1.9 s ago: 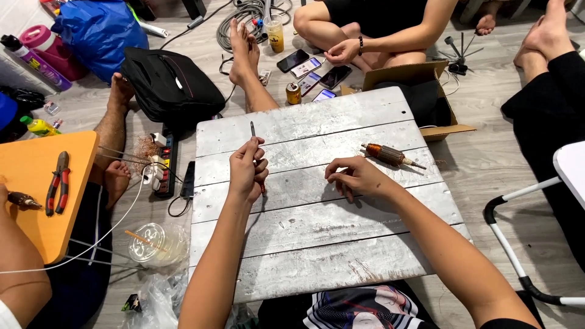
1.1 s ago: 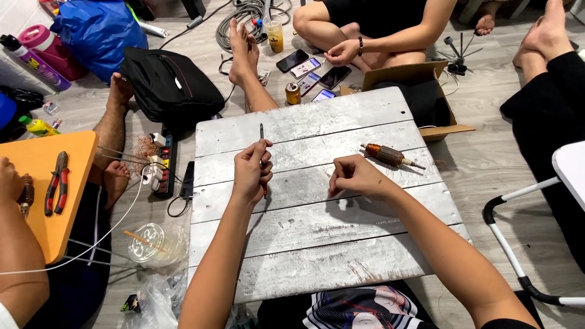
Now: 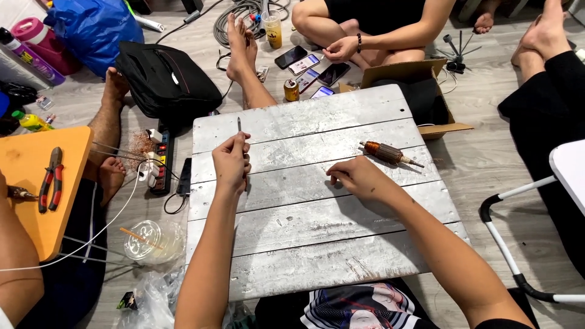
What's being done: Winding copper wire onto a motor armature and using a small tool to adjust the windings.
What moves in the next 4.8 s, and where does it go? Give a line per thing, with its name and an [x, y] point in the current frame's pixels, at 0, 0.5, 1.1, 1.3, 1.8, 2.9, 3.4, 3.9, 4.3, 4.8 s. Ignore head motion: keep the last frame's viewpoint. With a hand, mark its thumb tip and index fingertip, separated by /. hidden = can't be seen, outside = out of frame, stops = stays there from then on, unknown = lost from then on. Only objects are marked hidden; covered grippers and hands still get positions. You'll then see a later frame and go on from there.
thin metal hand tool with red handle: [241, 143] [254, 144] [313, 172] [312, 177] [308, 190] [292, 185] [297, 170] [309, 194] [303, 195] [297, 184]
left hand: [240, 133]/[249, 137] [255, 139]/[264, 142] [315, 173]/[310, 171] [313, 179]/[309, 179] [312, 190]/[309, 189] [304, 191]/[300, 192] [295, 174]/[294, 177] [312, 191]/[310, 193] [313, 201]/[308, 203] [307, 186]/[305, 188]
right hand: [335, 175]/[330, 182] [335, 176]/[330, 146] [317, 182]/[313, 180] [319, 180]/[321, 181] [318, 190]/[318, 189] [314, 191]/[314, 192] [316, 194]/[318, 194] [317, 192]/[318, 191] stops

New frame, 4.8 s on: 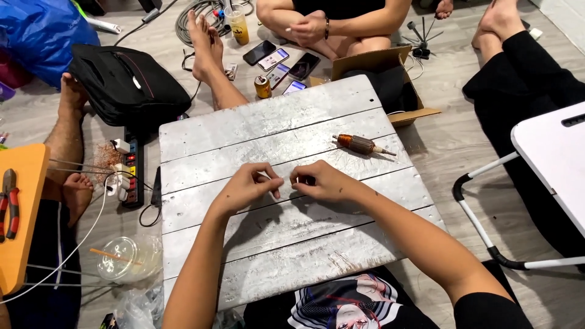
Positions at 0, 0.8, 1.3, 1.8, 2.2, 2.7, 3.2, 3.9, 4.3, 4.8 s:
thin metal hand tool with red handle: [271, 184] [297, 197] [283, 185] [288, 173] [292, 169] [299, 190] [293, 173] [303, 183] [303, 177] [297, 168]
left hand: [281, 185]/[280, 187] [294, 199]/[291, 202] [292, 187]/[290, 188] [289, 176]/[289, 178] [293, 172]/[294, 174] [298, 195]/[298, 194] [294, 174]/[295, 174] [305, 184]/[305, 184] [305, 177]/[304, 176] [302, 169]/[302, 170]
right hand: [295, 187]/[295, 187] [300, 182]/[300, 181] [302, 180]/[302, 181] [302, 180]/[304, 181] [303, 178]/[304, 180] [303, 180]/[306, 180] [305, 178]/[303, 174] [311, 170]/[310, 169] [313, 178]/[313, 176] [311, 177]/[307, 174]

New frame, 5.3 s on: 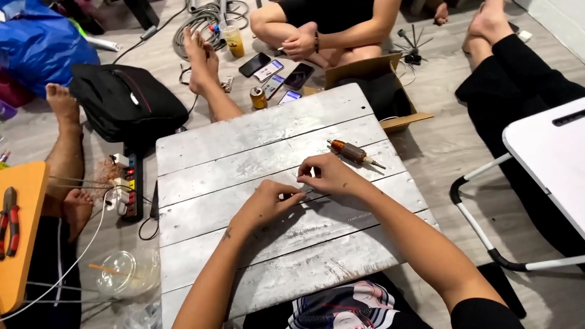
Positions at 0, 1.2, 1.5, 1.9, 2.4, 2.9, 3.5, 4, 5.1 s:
thin metal hand tool with red handle: [298, 194] [275, 177] [286, 199] [275, 187] [276, 178] [280, 183] [280, 189] [288, 203] [277, 181]
left hand: [298, 196]/[302, 197] [277, 183]/[280, 186] [286, 201]/[289, 206] [280, 189]/[282, 193] [275, 185]/[279, 187] [278, 188]/[282, 193] [280, 192]/[284, 196] [287, 207]/[290, 213] [276, 187]/[279, 193]
right hand: [302, 181]/[302, 179] [293, 188]/[290, 186] [292, 185]/[292, 185] [293, 187]/[291, 186] [292, 190]/[290, 189] [290, 192]/[291, 191] [289, 194]/[289, 193] [290, 192]/[290, 190] [294, 196]/[293, 196]

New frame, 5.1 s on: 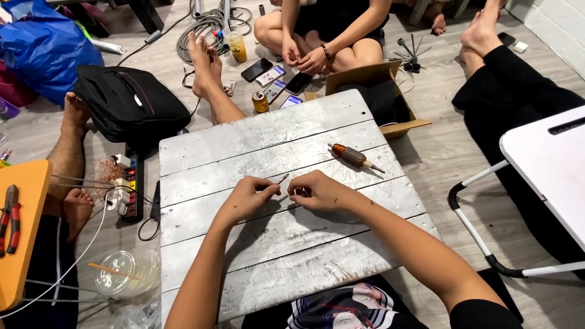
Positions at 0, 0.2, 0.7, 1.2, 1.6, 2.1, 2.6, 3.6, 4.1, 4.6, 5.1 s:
thin metal hand tool with red handle: [277, 183] [277, 184] [297, 209] [271, 193] [290, 211] [276, 188] [273, 182] [282, 200] [289, 207] [285, 202] [278, 185]
left hand: [276, 189]/[278, 195] [278, 189]/[278, 199] [296, 214]/[296, 220] [271, 195]/[273, 201] [285, 213]/[288, 215] [280, 191]/[283, 195] [273, 188]/[277, 191] [282, 202]/[286, 207] [285, 211]/[289, 214] [287, 206]/[290, 210] [276, 188]/[280, 194]

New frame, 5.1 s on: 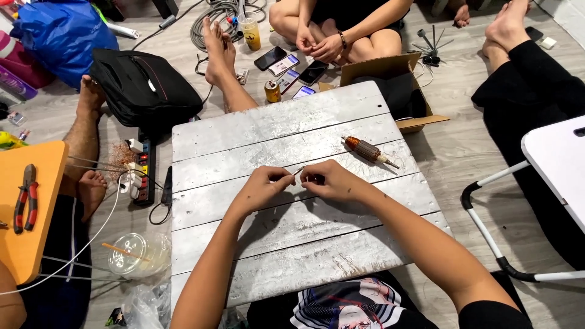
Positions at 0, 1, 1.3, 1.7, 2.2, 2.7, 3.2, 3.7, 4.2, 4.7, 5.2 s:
thin metal hand tool with red handle: [292, 175] [295, 173] [298, 182] [301, 188] [292, 167] [301, 194] [300, 190] [279, 170] [282, 177] [294, 188] [300, 196]
left hand: [290, 178]/[294, 183] [297, 172]/[298, 182] [299, 183]/[301, 193] [301, 191]/[304, 196] [292, 171]/[294, 181] [299, 196]/[300, 203] [301, 192]/[302, 198] [282, 175]/[284, 181] [286, 181]/[289, 186] [292, 191]/[295, 196] [296, 198]/[298, 204]

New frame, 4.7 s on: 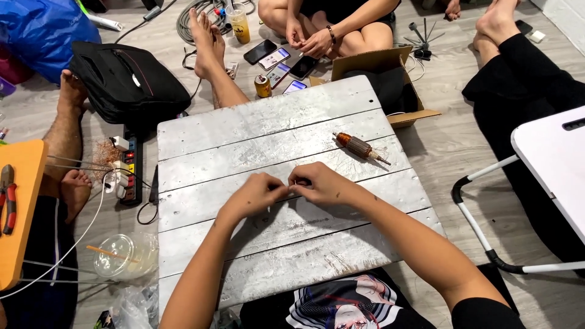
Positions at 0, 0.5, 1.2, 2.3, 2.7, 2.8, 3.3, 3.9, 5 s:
thin metal hand tool with red handle: [286, 188] [293, 196] [280, 180] [283, 181] [287, 168] [285, 165] [280, 164] [261, 155] hidden
motor armature with copper windings: [357, 147] [357, 147] [357, 147] [357, 147] [357, 147] [357, 147] [349, 157] [358, 114] [369, 114]
left hand: [284, 192]/[287, 196] [288, 199]/[291, 204] [283, 183]/[285, 191] [285, 183]/[287, 191] [289, 169]/[290, 175] [287, 167]/[288, 172] [283, 163]/[283, 168] [264, 153]/[268, 158] [64, 122]/[72, 122]
right hand: [292, 188]/[294, 188] [294, 185]/[295, 184] [295, 185]/[294, 186] [297, 183]/[296, 180] [300, 180]/[297, 176] [310, 169]/[305, 162] [359, 160]/[345, 149] [345, 128]/[353, 106] [363, 123]/[363, 102]

